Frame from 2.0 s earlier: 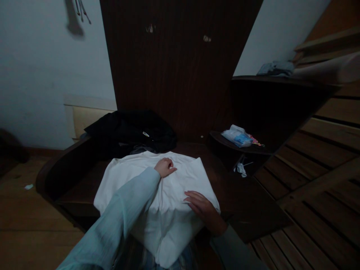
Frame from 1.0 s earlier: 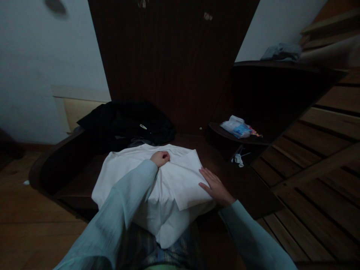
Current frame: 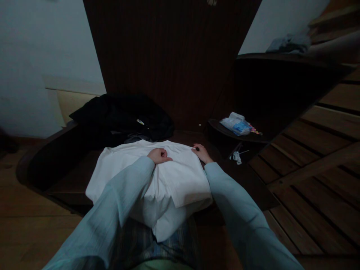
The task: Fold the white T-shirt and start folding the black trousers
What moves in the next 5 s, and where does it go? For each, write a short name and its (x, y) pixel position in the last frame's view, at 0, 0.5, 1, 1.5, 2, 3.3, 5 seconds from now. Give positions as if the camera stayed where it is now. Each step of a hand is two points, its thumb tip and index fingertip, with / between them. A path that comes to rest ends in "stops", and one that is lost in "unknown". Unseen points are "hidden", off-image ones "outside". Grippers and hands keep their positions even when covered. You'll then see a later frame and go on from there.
white T-shirt: (157, 182) (158, 182) (158, 180) (158, 181) (156, 181) (170, 178) (166, 181)
left hand: (172, 159)/(164, 159) (170, 160)/(164, 158) (170, 160)/(164, 158) (167, 161)/(164, 158) (127, 167)/(124, 157) (146, 164)/(140, 152) unknown
right hand: (192, 150)/(191, 149) (194, 148)/(193, 147) (187, 156)/(186, 148) unknown

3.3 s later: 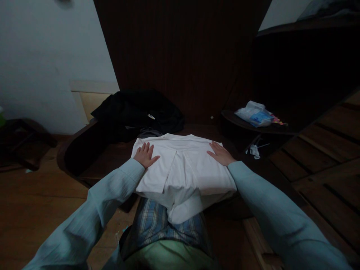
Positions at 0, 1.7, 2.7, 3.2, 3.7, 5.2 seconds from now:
white T-shirt: (181, 170) (177, 173) (185, 175) stops
right hand: (207, 152)/(209, 144) (169, 163)/(168, 152) (169, 162)/(168, 153) (173, 159)/(169, 150) (172, 159)/(169, 153) (177, 151)/(173, 144)

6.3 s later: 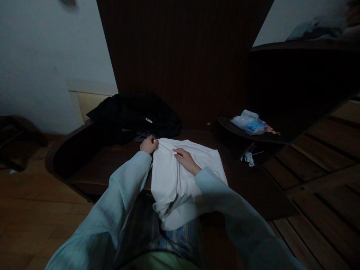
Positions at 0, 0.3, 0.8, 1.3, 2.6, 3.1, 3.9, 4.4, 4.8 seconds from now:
left hand: (156, 141)/(156, 142) (155, 139)/(154, 138) (157, 139)/(156, 134) (168, 150)/(170, 148) (185, 163)/(188, 159) (184, 161)/(189, 161) (183, 161)/(188, 161) (186, 155)/(179, 161) (185, 153)/(182, 160)
right hand: (175, 155)/(171, 151) (174, 156)/(172, 148) (173, 156)/(171, 150) (173, 157)/(171, 150) (193, 143)/(194, 144) (219, 151)/(222, 157) (187, 150)/(190, 151) (192, 169)/(195, 170) (200, 193)/(204, 196)

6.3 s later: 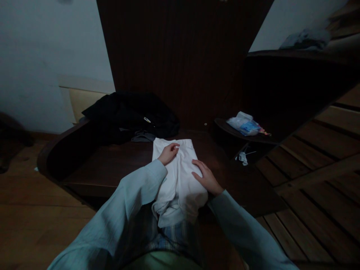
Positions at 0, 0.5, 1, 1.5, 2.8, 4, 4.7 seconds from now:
left hand: (178, 149)/(180, 147) (178, 151)/(180, 151) (178, 151)/(181, 151) (178, 151)/(181, 151) (177, 152)/(181, 148) (173, 149)/(174, 142) (172, 148)/(172, 148)
right hand: (194, 173)/(191, 164) (200, 172)/(196, 169) (197, 171)/(193, 169) (196, 171)/(193, 169) (175, 206)/(180, 189) (178, 158)/(178, 150) (180, 157)/(179, 151)

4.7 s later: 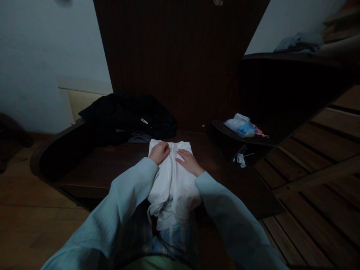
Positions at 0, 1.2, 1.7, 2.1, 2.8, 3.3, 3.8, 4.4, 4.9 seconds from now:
white T-shirt: (173, 181) (178, 180) (179, 176) (179, 176) (179, 179) (179, 180) (182, 173) (183, 172) (182, 164)
left hand: (168, 150)/(169, 149) (170, 188)/(170, 174) (175, 170)/(175, 161) (182, 152)/(176, 145) (176, 156)/(175, 156) (176, 168)/(174, 158) (178, 146)/(177, 143) (177, 159)/(177, 150) (173, 144)/(174, 138)
right hand: (176, 159)/(175, 153) (172, 198)/(181, 175) (178, 176)/(184, 161) (181, 156)/(186, 145) (188, 157)/(187, 156) (181, 175)/(185, 163) (183, 150)/(187, 144) (192, 145)/(190, 142) (189, 166)/(188, 155)

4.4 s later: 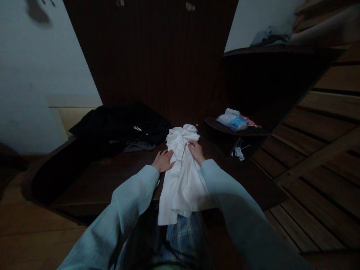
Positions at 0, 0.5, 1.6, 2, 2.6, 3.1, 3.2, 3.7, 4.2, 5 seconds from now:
white T-shirt: (182, 173) (181, 166) (190, 172) (190, 172) (180, 170) (182, 169) (183, 170) (185, 171) (186, 171) (184, 169)
left hand: (175, 161)/(174, 152) (169, 147)/(169, 141) (157, 201)/(161, 185) (157, 207)/(160, 185) (150, 182)/(153, 187) (185, 205)/(190, 187) (174, 189)/(177, 176) (164, 182)/(164, 176) (162, 182)/(165, 178) (167, 176)/(170, 172)
right hand: (188, 145)/(186, 142) (187, 166)/(185, 156) (246, 165)/(248, 167) unknown

